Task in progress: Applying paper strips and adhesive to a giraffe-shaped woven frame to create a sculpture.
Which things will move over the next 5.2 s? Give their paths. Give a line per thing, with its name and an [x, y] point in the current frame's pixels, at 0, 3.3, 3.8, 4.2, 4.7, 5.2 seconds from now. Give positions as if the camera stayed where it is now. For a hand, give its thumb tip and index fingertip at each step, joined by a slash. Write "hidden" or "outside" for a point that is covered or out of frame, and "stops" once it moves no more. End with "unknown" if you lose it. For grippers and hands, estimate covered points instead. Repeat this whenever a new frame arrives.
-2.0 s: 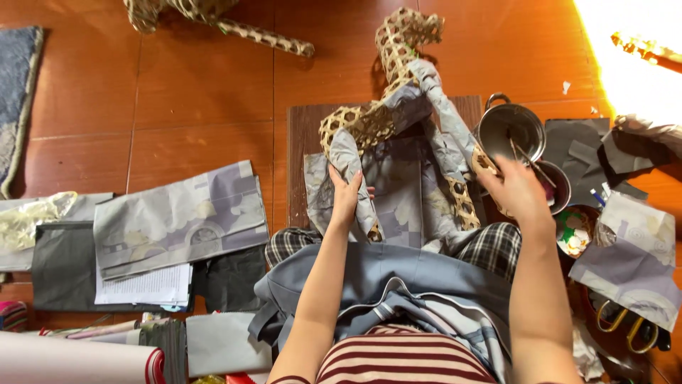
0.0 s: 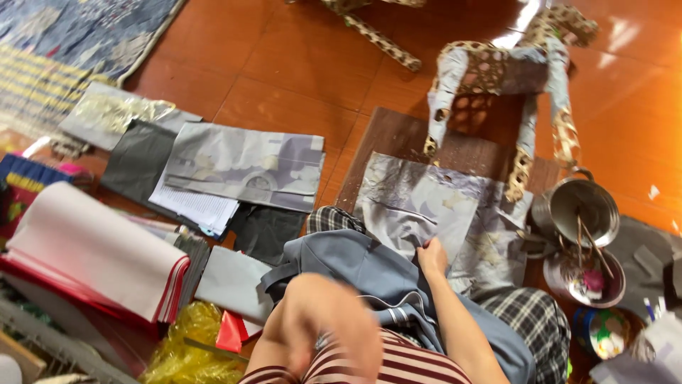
large crumpled grey printed paper: [448, 229] [407, 252] [407, 252] [415, 243] [419, 245] [406, 233]
blue-grey jacket with white trim: [378, 288] [326, 299] [334, 307] [331, 316] [411, 331] [411, 331]

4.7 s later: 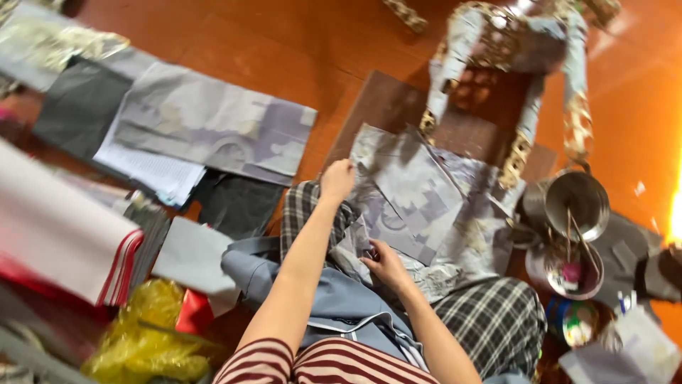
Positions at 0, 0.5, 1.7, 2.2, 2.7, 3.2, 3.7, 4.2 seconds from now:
long grey-purple printed paper sheet: [218, 119] [218, 119] [218, 119] [212, 112] [219, 112] [406, 174] [443, 172] [443, 185]
cut grey-purple printed paper pieces: [410, 197] [427, 200] [415, 173] [430, 209] stops
large crumpled grey printed paper: [421, 235] [396, 250] stops
left hand: [351, 168]/[349, 167] [378, 180]/[379, 175] [290, 155]/[289, 151] [288, 148]/[284, 144] [296, 122]/[303, 113] [435, 217]/[438, 206] [356, 130]/[359, 134] [382, 151]/[380, 136]
right hand: [362, 260]/[368, 240] [425, 224]/[429, 217] [409, 210]/[410, 207] [387, 216]/[390, 205] [396, 220]/[396, 210] [468, 218]/[463, 207] [506, 232]/[500, 226] [513, 228]/[519, 224]

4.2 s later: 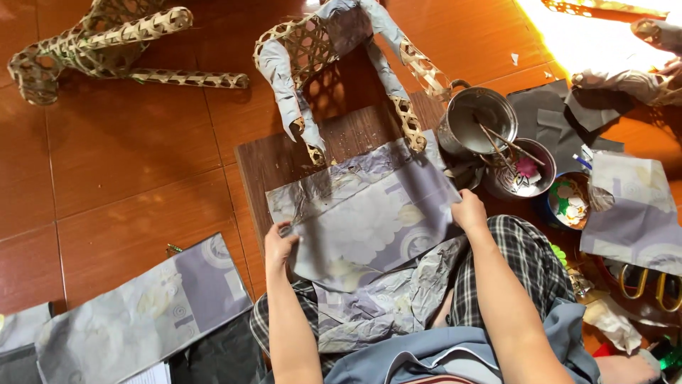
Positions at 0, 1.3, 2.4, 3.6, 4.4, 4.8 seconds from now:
pair of wooden glue sticks: [503, 147] [488, 153] [479, 164] [432, 181] [372, 202] [440, 177]
long grey-purple printed paper sheet: [371, 226] [358, 214] [357, 214] [358, 209] [356, 207] [353, 204]
left hand: [300, 234]/[288, 221] [283, 233]/[279, 227] [289, 246]/[283, 237] [283, 247]/[277, 244] [282, 249]/[275, 246] [271, 251]/[274, 243]
right hand: [456, 206]/[459, 196] [508, 177]/[511, 173] [472, 200]/[465, 195] [430, 206]/[426, 206] [393, 246]/[393, 231] [452, 215]/[453, 207]

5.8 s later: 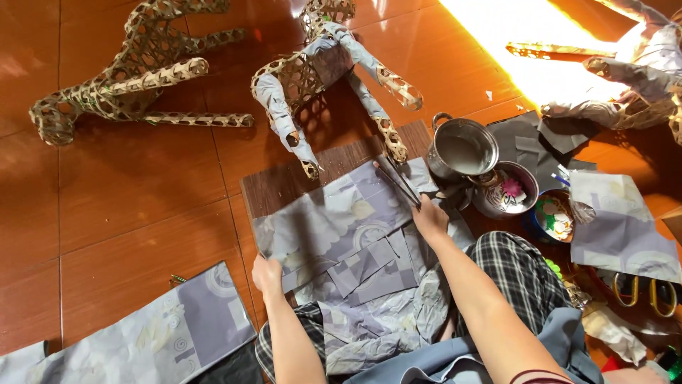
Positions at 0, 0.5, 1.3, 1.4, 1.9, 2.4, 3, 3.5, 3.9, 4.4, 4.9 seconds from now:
pair of wooden glue sticks: [399, 181] [403, 182] [467, 149] [465, 162] [449, 175] [450, 179] [384, 216] [290, 229] [303, 266] [332, 242] [397, 209]
long grey-purple printed paper sheet: [341, 219] [340, 216] [353, 218] stops
left hand: [268, 264]/[267, 256] [273, 256]/[264, 257] [290, 247]/[287, 249] [289, 248]/[286, 250] [289, 253]/[283, 249] [283, 249]/[282, 250] [288, 257]/[286, 251] [287, 262]/[287, 257] [278, 246]/[284, 248] [285, 252]/[283, 243] [284, 253]/[282, 246]
right hand: [412, 205]/[420, 200] [417, 206]/[424, 204] [485, 184]/[486, 180] [484, 178]/[485, 179] [466, 200]/[461, 194] [461, 210]/[454, 208] [412, 245]/[405, 234] [331, 255]/[313, 235] [351, 294]/[329, 274] [354, 263]/[350, 256] [409, 233]/[409, 226]

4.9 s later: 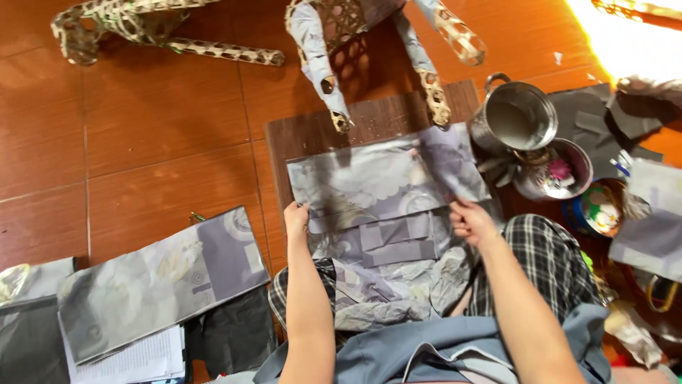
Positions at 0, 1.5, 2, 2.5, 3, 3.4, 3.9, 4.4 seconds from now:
woven bamboo giraffe frame partly covered with paper: [360, 15] [360, 15] [360, 15] [360, 15] [360, 15] [355, 2] outside [403, 156]
pair of wooden glue sticks: [435, 177] [441, 175] [476, 153] [515, 192] [537, 153] stops
long grey-purple printed paper sheet: [386, 179] [406, 195] [404, 192] [409, 195] [370, 235] stops
left hand: [308, 208]/[307, 201] [298, 223]/[301, 218] [296, 220]/[299, 215] [295, 219]/[285, 207] [290, 194]/[269, 191] [293, 188]/[281, 185] [325, 187]/[322, 155] [361, 253]/[358, 239]
right hand: [444, 205]/[445, 196] [459, 214]/[454, 199] [487, 191]/[488, 179] [534, 229]/[535, 227] [439, 91]/[430, 94] [319, 54]/[346, 40] [419, 132]/[408, 44] [426, 239]/[424, 211]

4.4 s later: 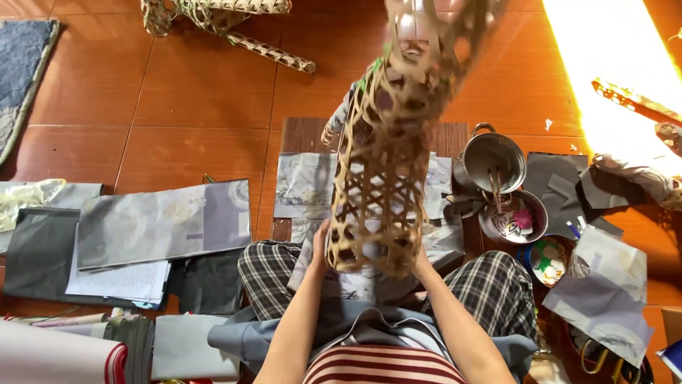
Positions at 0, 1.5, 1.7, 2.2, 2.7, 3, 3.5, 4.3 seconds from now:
woven bamboo giraffe frame partly covered with paper: [386, 149] [379, 130] [379, 128] [379, 115] [378, 106] [378, 110] [380, 114] [388, 116]
left hand: [338, 228]/[338, 216] [354, 219]/[344, 205] [335, 220]/[330, 197] [380, 191]/[375, 164] [413, 199]/[402, 177] [412, 194]/[403, 173] [413, 199]/[405, 177] [375, 171]/[355, 139]
right hand: [385, 217]/[389, 194] [403, 234]/[411, 202] [424, 220]/[425, 204] [421, 176]/[420, 171] [413, 172]/[412, 166] [417, 174]/[414, 168] [418, 180]/[411, 172] [412, 160]/[408, 148]

